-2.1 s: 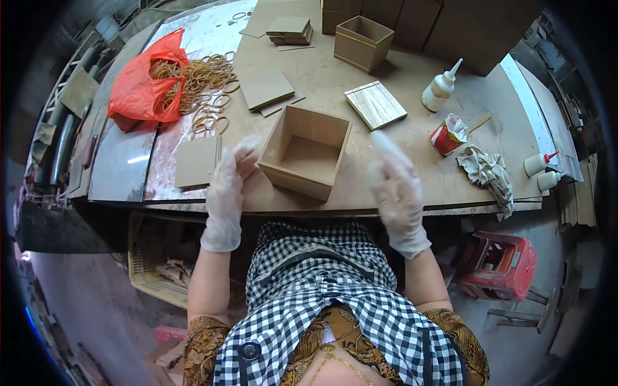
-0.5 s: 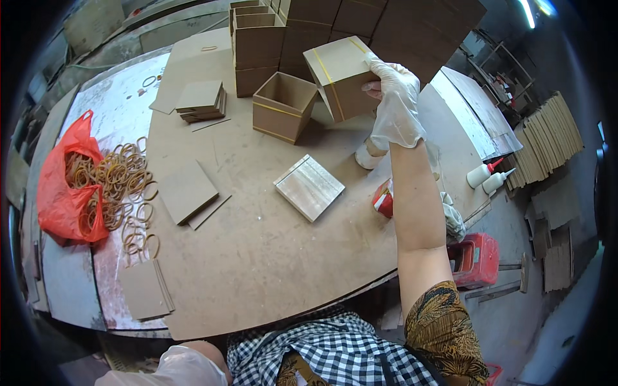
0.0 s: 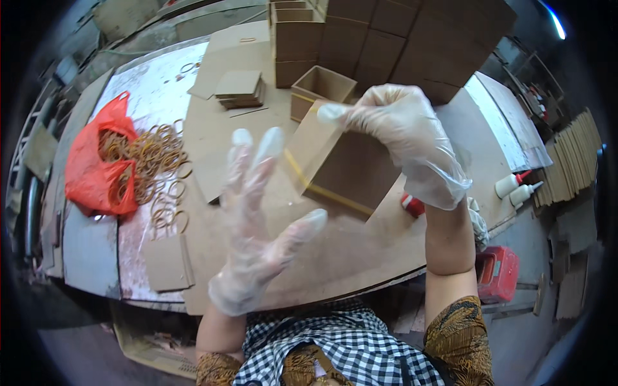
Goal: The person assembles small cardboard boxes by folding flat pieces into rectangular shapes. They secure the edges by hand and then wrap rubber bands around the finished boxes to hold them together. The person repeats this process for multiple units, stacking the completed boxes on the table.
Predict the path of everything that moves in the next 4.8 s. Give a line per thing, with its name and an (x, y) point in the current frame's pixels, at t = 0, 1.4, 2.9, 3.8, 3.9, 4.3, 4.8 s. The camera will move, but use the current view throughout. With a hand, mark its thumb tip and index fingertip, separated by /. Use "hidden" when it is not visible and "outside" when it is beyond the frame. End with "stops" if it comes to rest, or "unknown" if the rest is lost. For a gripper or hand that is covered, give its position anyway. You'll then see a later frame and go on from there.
open cardboard box with yellow rubber bands: (340, 162) (281, 231) (273, 266) (270, 257) (271, 257) stops
left hand: (312, 216)/(284, 156) (258, 246)/(245, 229) (292, 320)/(277, 285) (292, 302)/(286, 299) (287, 299)/(285, 297) (190, 301)/(201, 271) (218, 276)/(220, 244)
right hand: (330, 114)/(360, 133) (270, 224)/(261, 181) (305, 302)/(281, 274) (303, 296)/(288, 287) (302, 294)/(289, 285) (352, 249)/(332, 237) (289, 292)/(279, 271)

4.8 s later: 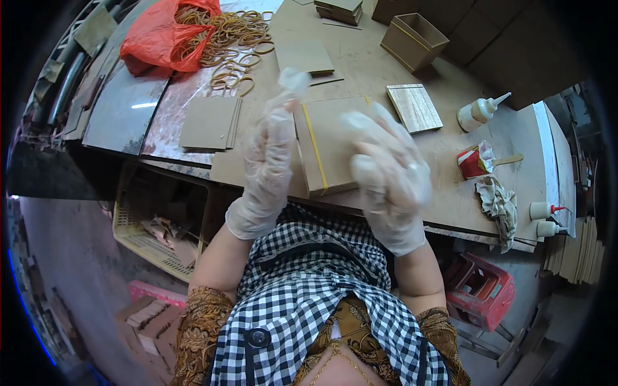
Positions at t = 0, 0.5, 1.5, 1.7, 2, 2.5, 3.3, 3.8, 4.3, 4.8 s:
open cardboard box with yellow rubber bands: (336, 145) (346, 145) (348, 153) (352, 164) (353, 177) (351, 155) (371, 144) (472, 53) (451, 68) (441, 51)
left hand: (284, 123)/(296, 100) (336, 143)/(348, 114) (330, 198)/(287, 90) (331, 191)/(294, 108) (331, 184)/(303, 124) (309, 140)/(329, 139) (314, 121)/(356, 141) (310, 164)/(316, 139) (317, 174)/(329, 151) (84, 228)/(82, 122)
right hand: (362, 158)/(359, 133) (313, 156)/(320, 134) (372, 169)/(370, 167) (384, 164)/(374, 175) (398, 156)/(378, 173) (388, 195)/(402, 162) (384, 174)/(404, 146) (462, 53)/(468, 45) (434, 59)/(440, 54) (432, 32)/(442, 9)

